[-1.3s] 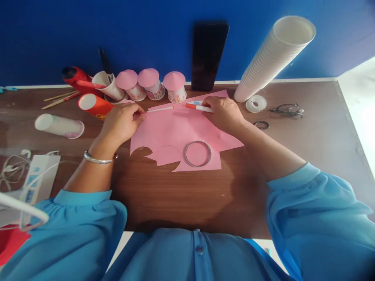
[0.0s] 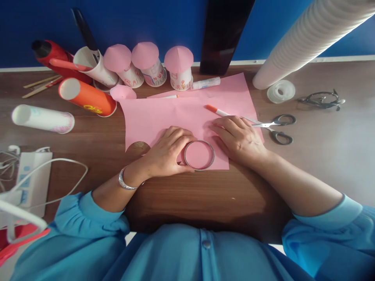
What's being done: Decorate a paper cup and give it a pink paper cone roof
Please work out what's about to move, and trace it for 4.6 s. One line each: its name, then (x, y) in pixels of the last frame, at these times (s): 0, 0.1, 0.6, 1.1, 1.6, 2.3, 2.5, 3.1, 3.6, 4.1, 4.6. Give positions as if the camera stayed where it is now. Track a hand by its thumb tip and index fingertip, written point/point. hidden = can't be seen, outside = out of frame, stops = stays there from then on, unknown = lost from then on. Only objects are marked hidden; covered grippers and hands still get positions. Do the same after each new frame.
left hand: (196, 171)/(196, 143) (197, 172)/(197, 143) (189, 175)/(198, 141) (191, 167)/(196, 144) (189, 167)/(198, 140) (189, 171)/(199, 140) (188, 171)/(198, 140) (183, 167)/(194, 142) (182, 166)/(195, 143) (182, 167)/(196, 143) (199, 171)/(203, 140)
right hand: (216, 133)/(209, 130) (216, 134)/(209, 129) (217, 136)/(208, 128) (216, 136)/(209, 128) (217, 136)/(208, 128) (203, 174)/(201, 140) (201, 172)/(199, 142) (200, 169)/(196, 143) (202, 168)/(197, 142) (202, 170)/(198, 142) (202, 170)/(200, 141)

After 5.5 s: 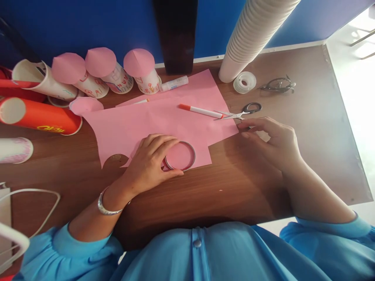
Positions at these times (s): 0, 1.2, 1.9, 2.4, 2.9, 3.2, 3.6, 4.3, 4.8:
white pen with orange-brown cap: (138, 102) (138, 102) (138, 102) (138, 102) (138, 102) (138, 102) (127, 103) (124, 103) (129, 95)
right hand: (243, 133)/(240, 126) (217, 158)/(209, 156) (218, 157)/(209, 156) (246, 121)/(238, 121) (177, 86)/(171, 89) (153, 99)/(152, 107) (146, 102)/(145, 102) (140, 99)/(141, 99) (185, 99)/(187, 100)

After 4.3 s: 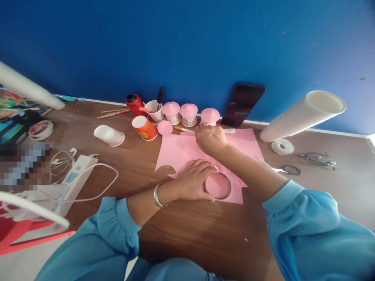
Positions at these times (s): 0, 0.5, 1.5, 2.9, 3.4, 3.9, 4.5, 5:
white marker with red end: (244, 154) (244, 154) (243, 168) (270, 161) (267, 164) (264, 167) stops
red marker cap: (228, 147) (228, 147) (225, 161) (191, 152) stops
left hand: (216, 201)/(219, 174) (214, 200)/(218, 172) (212, 198)/(221, 171) (191, 154)/(193, 147) (213, 188)/(221, 160) (208, 199)/(228, 172) (212, 198)/(225, 173) (213, 199)/(224, 174)
right hand: (202, 133)/(199, 132) (233, 143)/(232, 143) (246, 171)/(243, 168) (275, 155)/(272, 162) (269, 159)/(271, 164) (264, 163)/(263, 166) stops

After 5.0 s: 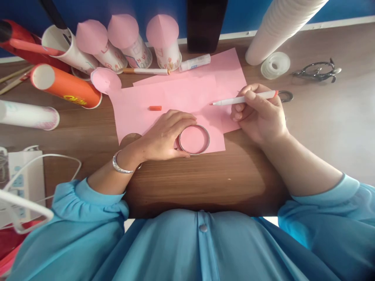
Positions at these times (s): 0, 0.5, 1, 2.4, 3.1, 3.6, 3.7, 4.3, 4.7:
white marker with red end: (244, 99) (241, 100) (239, 107) (223, 113) (238, 137) (227, 168) (224, 168) (258, 157) (258, 105)
right hand: (246, 92)/(244, 97) (242, 94)/(243, 99) (234, 104)/(238, 106) (214, 116)/(219, 115) (229, 138)/(232, 139) (221, 167)/(222, 169) (219, 167)/(221, 170) (246, 164)/(251, 159) (245, 116)/(245, 113)

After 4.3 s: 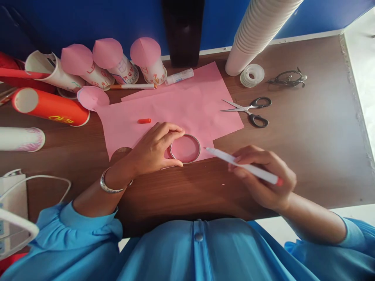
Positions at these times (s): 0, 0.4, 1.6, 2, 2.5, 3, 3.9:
white marker with red end: (243, 165) (238, 115) (196, 137) (193, 137) (185, 121) (156, 116) (157, 116)
left hand: (183, 163)/(186, 136) (184, 165)/(187, 137) (185, 164)/(185, 135) (185, 165)/(186, 133) (183, 135)/(195, 132) (154, 113)/(163, 107) (172, 121)/(171, 120)
right hand: (233, 172)/(236, 167) (228, 125)/(227, 123) (190, 159)/(187, 141) (189, 157)/(187, 142) (189, 156)/(188, 144) (188, 156)/(181, 135) (188, 158)/(186, 127)

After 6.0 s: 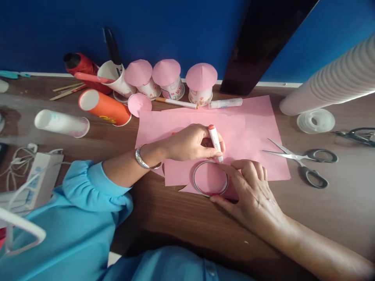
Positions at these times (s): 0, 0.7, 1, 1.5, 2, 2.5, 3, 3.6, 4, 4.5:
white marker with red end: (216, 144) (204, 143) (191, 145) (172, 166) (171, 197) (181, 221) (187, 223) (173, 229) (188, 176) (191, 151)
left hand: (221, 156)/(224, 161) (209, 153)/(212, 158) (198, 154)/(199, 156) (182, 169)/(185, 169) (181, 194)/(185, 195) (182, 219)/(194, 212) (189, 219)/(201, 216) (181, 227)/(191, 222) (204, 176)/(210, 176) (203, 156)/(203, 150)

